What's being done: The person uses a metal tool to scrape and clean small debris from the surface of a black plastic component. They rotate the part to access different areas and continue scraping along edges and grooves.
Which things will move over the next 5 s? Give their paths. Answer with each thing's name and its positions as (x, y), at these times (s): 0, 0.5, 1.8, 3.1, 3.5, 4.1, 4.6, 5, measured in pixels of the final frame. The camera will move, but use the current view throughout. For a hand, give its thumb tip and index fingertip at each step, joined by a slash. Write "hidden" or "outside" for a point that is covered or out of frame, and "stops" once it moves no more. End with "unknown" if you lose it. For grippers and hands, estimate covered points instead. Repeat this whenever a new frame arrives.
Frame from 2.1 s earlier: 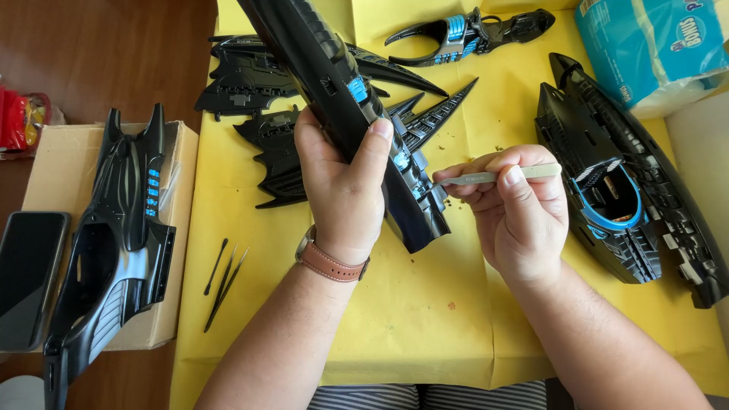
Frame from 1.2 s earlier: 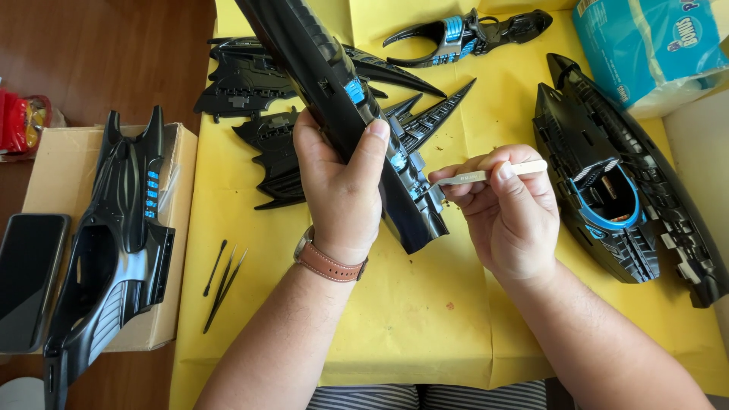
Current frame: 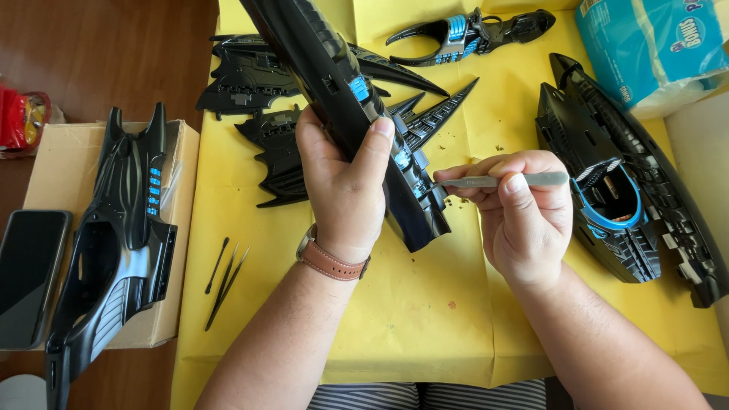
long black plastic hull piece with blue accents: (334, 92) (333, 92) (333, 90) (397, 93) (374, 88) (375, 83) (345, 87) (337, 84)
silver curved metal tweezers: (499, 181) (498, 184) (506, 185) (452, 205) (497, 175) (538, 179) (468, 241) (452, 236)
left hand: (396, 117)/(348, 99) (393, 117)/(348, 99) (397, 117)/(349, 99) (452, 167)/(393, 117) (425, 149)/(368, 99) (407, 136)/(379, 98) (374, 116)/(364, 111) (369, 108)/(357, 110)
right hand: (513, 180)/(504, 174) (510, 182)/(501, 176) (525, 187)/(515, 178) (438, 206)/(444, 218) (473, 174)/(468, 173) (605, 125)/(534, 145) (461, 257)/(463, 238) (449, 249)/(450, 233)

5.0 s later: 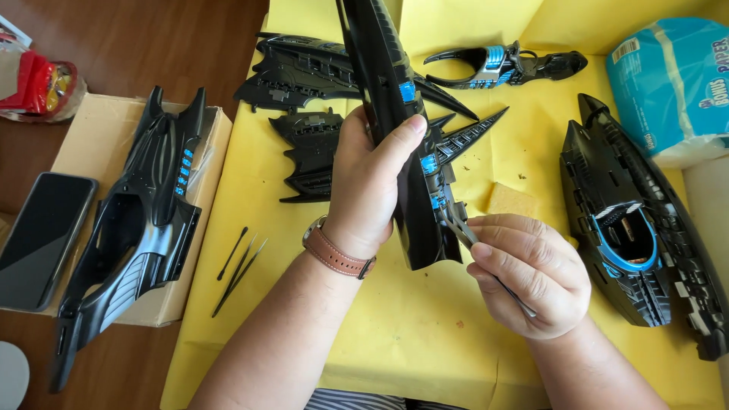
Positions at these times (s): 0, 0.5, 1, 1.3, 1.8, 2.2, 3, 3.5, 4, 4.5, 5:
long black plastic hull piece with blue accents: (387, 93) (387, 93) (382, 92) (379, 93) (380, 92) (403, 95) (437, 113) (410, 103) (408, 100) (393, 92) (394, 93)
silver curved metal tweezers: (481, 253) (474, 250) (487, 242) (477, 242) (476, 240) (557, 227) (505, 240) (526, 213) (574, 228) (520, 207) (513, 208)
left hand: (416, 120)/(400, 121) (415, 120)/(402, 119) (413, 118)/(400, 116) (411, 119)/(396, 114) (414, 120)/(395, 113) (454, 147)/(405, 108) (488, 188)/(426, 135) (469, 175)/(407, 120) (439, 148)/(412, 112) (428, 139)/(400, 103) (430, 139)/(398, 103)
right hand: (475, 265)/(479, 250) (470, 258)/(471, 244) (486, 262)/(487, 244) (471, 259)/(474, 241) (480, 256)/(482, 239) (538, 207)/(521, 208) (470, 212)/(478, 234) (502, 209)/(503, 218) (617, 178)/(576, 206) (529, 207)/(519, 196) (521, 208)/(510, 199)

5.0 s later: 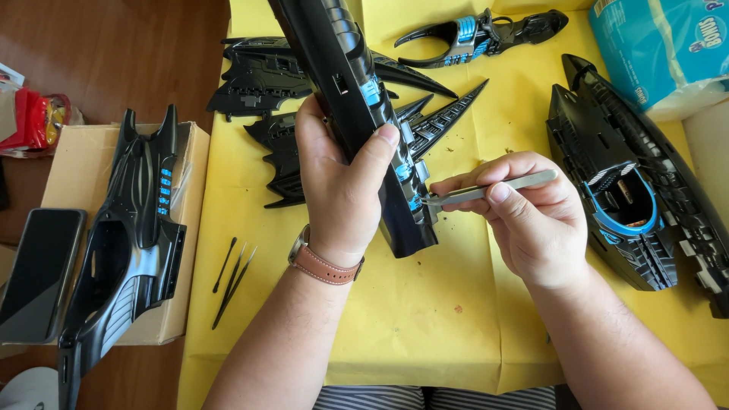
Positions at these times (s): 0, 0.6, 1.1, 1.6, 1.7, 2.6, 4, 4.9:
silver curved metal tweezers: (487, 189) (488, 194) (487, 192) (486, 192) (485, 194) (491, 194) (489, 195) (526, 187)
left hand: (388, 129)/(352, 96) (390, 134)/(351, 99) (388, 133)/(350, 95) (387, 131)/(356, 99) (387, 130)/(356, 97) (388, 132)/(355, 97) (392, 132)/(361, 99) (407, 145)/(345, 86)
right hand: (495, 188)/(484, 180) (492, 194)/(483, 186) (494, 187)/(483, 184) (494, 190)/(483, 182) (490, 196)/(479, 187) (496, 192)/(483, 184) (495, 192)/(483, 185) (533, 171)/(493, 185)

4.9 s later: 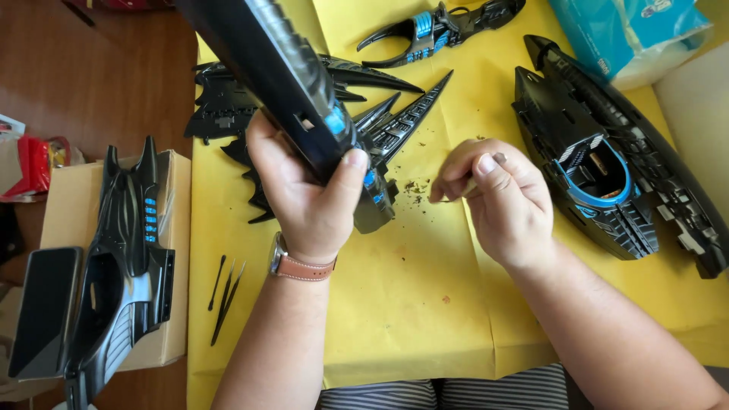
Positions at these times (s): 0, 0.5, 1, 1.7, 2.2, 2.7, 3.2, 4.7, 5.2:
long black plastic hull piece with blue accents: (302, 102) (306, 104) (313, 104) (315, 106) stops
silver curved metal tweezers: (478, 177) (445, 186) (443, 186) (446, 185) (443, 187) (446, 184) (445, 184) (447, 186) (444, 179)
left hand: (355, 151)/(291, 102) (349, 142)/(300, 98) (357, 144)/(306, 102) (357, 144)/(306, 99) (363, 146)/(308, 100) (361, 144)/(309, 103) (362, 145)/(312, 100) (363, 145)/(307, 100) (363, 147)/(313, 102)
right hand: (481, 161)/(449, 178) (474, 169)/(455, 172) (466, 172)/(453, 174) (470, 169)/(456, 174) (468, 172)/(455, 176) (471, 164)/(456, 174) (469, 167)/(455, 173) (471, 169)/(457, 174) (465, 153)/(451, 168)

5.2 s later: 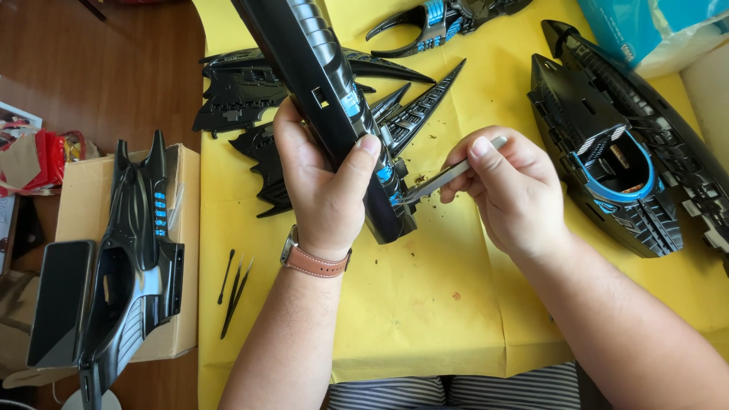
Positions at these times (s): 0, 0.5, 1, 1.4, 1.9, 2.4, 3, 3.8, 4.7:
long black plastic hull piece with blue accents: (325, 98) (324, 98) (325, 99) (325, 99) (340, 97) (365, 104) (362, 102) (351, 97) (279, 68)
silver curved metal tweezers: (453, 172) (454, 171) (468, 166) (462, 169) (461, 170) (439, 197) (442, 198) (445, 183) (434, 209)
left hand: (369, 139)/(317, 93) (367, 140)/(317, 90) (368, 141)/(312, 90) (368, 142)/(312, 89) (390, 147)/(331, 98) (412, 161)/(360, 106) (408, 160)/(357, 102) (388, 148)/(344, 88) (369, 143)/(322, 69)
right hand: (475, 144)/(461, 160) (478, 145)/(460, 160) (493, 138)/(475, 153) (489, 142)/(471, 156) (438, 182)/(420, 163) (424, 213)/(439, 214) (420, 216)/(432, 214) (420, 191)/(417, 197) (403, 210)/(420, 206)

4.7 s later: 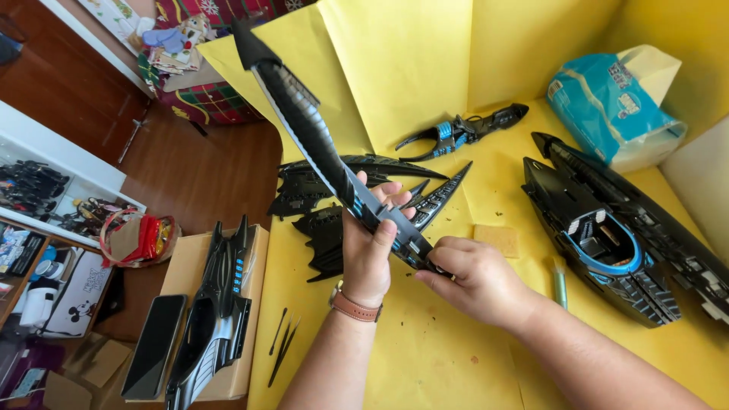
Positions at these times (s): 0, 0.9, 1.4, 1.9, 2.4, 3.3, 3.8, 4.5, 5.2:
long black plastic hull piece with blue accents: (336, 177) (319, 188) (346, 190) (302, 200) (342, 200) (371, 193) (434, 210) (345, 226) outside
silver curved metal tweezers: (447, 273) (527, 217) (524, 199) (492, 188) (471, 216) (523, 194) (573, 186) (545, 304) (521, 406)
left hand: (391, 222)/(363, 176) (364, 235)/(346, 184) (390, 248)/(356, 196) (354, 229)/(331, 187) (410, 244)/(389, 201) (404, 253)/(340, 159) (424, 245)/(425, 190) (370, 291)/(337, 205) outside/(373, 401)
right hand: (422, 274)/(435, 271) (558, 177)/(507, 203) (515, 199)/(515, 191) (491, 214)/(474, 195) (436, 255)/(451, 205) (518, 204)/(507, 183) (583, 179)/(564, 183) (537, 314)/(528, 293) outside/(497, 390)

